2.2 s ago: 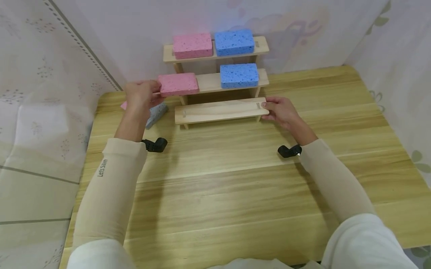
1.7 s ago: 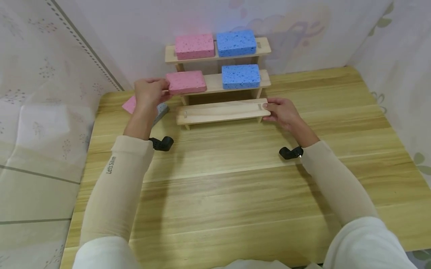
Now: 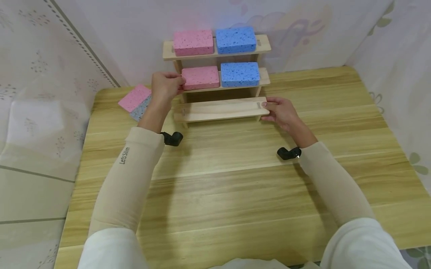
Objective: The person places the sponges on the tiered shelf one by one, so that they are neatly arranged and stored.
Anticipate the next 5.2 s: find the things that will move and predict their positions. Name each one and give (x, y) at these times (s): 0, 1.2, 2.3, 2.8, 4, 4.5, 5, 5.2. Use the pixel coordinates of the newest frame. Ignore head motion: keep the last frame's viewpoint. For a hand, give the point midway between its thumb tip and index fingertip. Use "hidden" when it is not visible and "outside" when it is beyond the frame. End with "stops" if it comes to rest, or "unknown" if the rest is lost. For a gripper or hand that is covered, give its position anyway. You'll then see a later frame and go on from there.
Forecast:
gray sponge: (141, 110) (141, 110) (141, 110) (141, 110) (148, 107) (143, 105) (148, 103) (154, 105)
left hand: (178, 78) (142, 80) (123, 111) (127, 118) (131, 115) (124, 111) (125, 107) (130, 110)

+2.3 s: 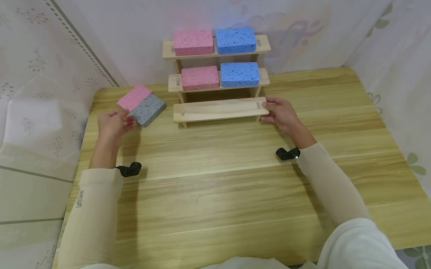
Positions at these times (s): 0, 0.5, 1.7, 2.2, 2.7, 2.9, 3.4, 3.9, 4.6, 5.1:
gray sponge: (147, 109) (147, 109) (145, 106) (138, 104) (151, 98) (159, 98) (176, 101) (194, 106) (212, 105) (219, 103)
left hand: (122, 110) (126, 117) (131, 115) (123, 110) (124, 107) (129, 110) (142, 113) (163, 113) (185, 107) (195, 103)

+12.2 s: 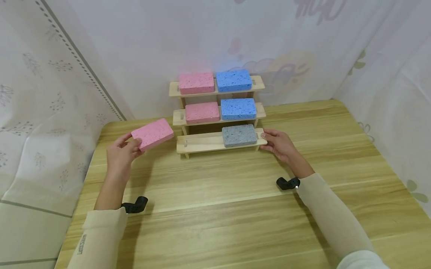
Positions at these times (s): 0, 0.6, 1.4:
pink sponge: (152, 134) (161, 142) (189, 142)
left hand: (131, 135) (140, 142) (168, 139)

